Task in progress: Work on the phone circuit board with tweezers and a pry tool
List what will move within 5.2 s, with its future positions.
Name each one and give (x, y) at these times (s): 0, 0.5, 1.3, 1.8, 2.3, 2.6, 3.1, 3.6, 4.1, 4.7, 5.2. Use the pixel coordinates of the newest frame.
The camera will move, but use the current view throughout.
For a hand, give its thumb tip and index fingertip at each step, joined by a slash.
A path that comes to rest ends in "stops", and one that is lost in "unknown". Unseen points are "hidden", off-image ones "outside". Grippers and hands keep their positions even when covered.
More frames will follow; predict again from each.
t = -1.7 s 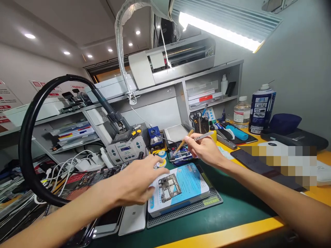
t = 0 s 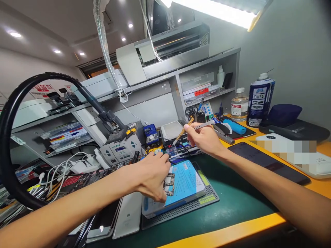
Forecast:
gold-handled pry knife: (183, 132) (183, 131) (183, 132) (177, 149) (167, 143) (135, 151) (130, 162) (129, 169) (135, 171) (137, 170) (137, 170)
silver tweezers: (199, 127) (200, 126) (200, 126) (190, 139) (192, 141) (184, 148) (181, 148) (180, 160) (181, 163) stops
left hand: (167, 185)/(164, 174) (152, 198)/(166, 170) (161, 198)/(168, 171) (170, 167)/(167, 161) (171, 155)/(168, 156) (146, 160)/(145, 161) (144, 165)/(143, 166) (147, 176)/(148, 174) (154, 180)/(154, 176) (156, 179)/(157, 176) (158, 182)/(156, 176)
right hand: (182, 127)/(183, 130) (182, 126)/(184, 131) (182, 127)/(184, 134) (177, 139)/(185, 149) (176, 142)/(186, 152) (173, 152)/(184, 161) (172, 158)/(185, 164) (174, 166)/(175, 165) (175, 171)/(176, 170) (174, 173)/(179, 176) (174, 173)/(176, 172)

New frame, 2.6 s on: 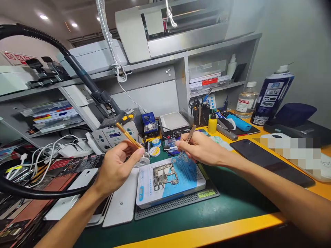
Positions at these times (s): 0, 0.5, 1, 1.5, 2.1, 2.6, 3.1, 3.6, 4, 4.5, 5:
gold-handled pry knife: (131, 138) (125, 150) (124, 158) (130, 160) (132, 160) (133, 159) stops
silver tweezers: (188, 140) (185, 140) (181, 152) (183, 156) stops
left hand: (144, 149)/(143, 150) (140, 155)/(140, 156) (144, 166)/(144, 164) (152, 171)/(152, 167) (153, 170)/(154, 167) (155, 173)/(154, 167) (156, 170)/(153, 165) (156, 170)/(154, 167) stops
right hand: (175, 143)/(186, 153) (173, 149)/(186, 156) (174, 158)/(175, 157) (174, 164)/(176, 162) (174, 165)/(179, 169) (174, 165)/(176, 165) (172, 166)/(175, 165) (172, 167)/(175, 166) (172, 166)/(174, 164) (178, 169)/(175, 164) (175, 168)/(174, 162)

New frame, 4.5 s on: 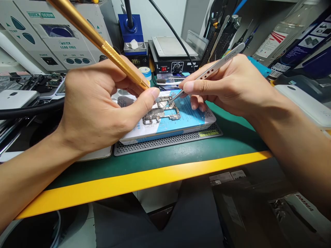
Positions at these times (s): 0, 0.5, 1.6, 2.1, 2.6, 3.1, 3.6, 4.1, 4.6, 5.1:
gold-handled pry knife: (108, 50) (109, 52) (74, 38) (49, 12) (95, 45) (103, 50) (104, 48) (103, 45) (98, 43) (94, 41)
silver tweezers: (207, 74) (207, 73) (209, 69) (206, 73) (198, 91) (201, 89) stops
left hand: (156, 91)/(150, 88) (154, 92)/(151, 91) (144, 85)/(139, 85) (128, 86)/(127, 83) (138, 102)/(135, 95) (141, 102)/(137, 94) (140, 102)/(137, 94) (140, 102)/(137, 93) (140, 99)/(136, 91) (137, 99)/(132, 95)
right hand: (191, 98)/(187, 91) (188, 95)/(185, 88) (184, 87)/(187, 85) (182, 88)/(185, 89) (166, 106)/(169, 106) stops

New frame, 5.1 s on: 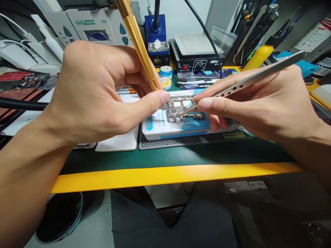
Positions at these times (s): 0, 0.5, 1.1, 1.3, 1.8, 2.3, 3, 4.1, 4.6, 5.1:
gold-handled pry knife: (138, 43) (141, 42) (118, 27) (120, 37) (137, 62) (137, 63) (137, 62) (110, 37) (129, 48) (151, 62)
silver tweezers: (236, 87) (236, 88) (244, 73) (240, 69) (222, 61) (204, 67) (203, 67) (243, 49) (240, 72) (321, 90)
left hand: (167, 97)/(161, 93) (167, 99)/(164, 94) (159, 78)/(154, 76) (159, 77)/(153, 74) (160, 84)/(158, 84) (161, 83)/(159, 85) (162, 83)/(158, 87) (158, 73)/(154, 71) unknown
right hand: (194, 105)/(197, 106) (194, 105)/(197, 104) (202, 88)/(203, 93) (205, 80)/(203, 83) (195, 74)/(193, 74) (185, 78)/(185, 79) (185, 77)/(184, 80) (219, 68)/(229, 67) (223, 87)/(229, 88) (258, 96)/(264, 89)

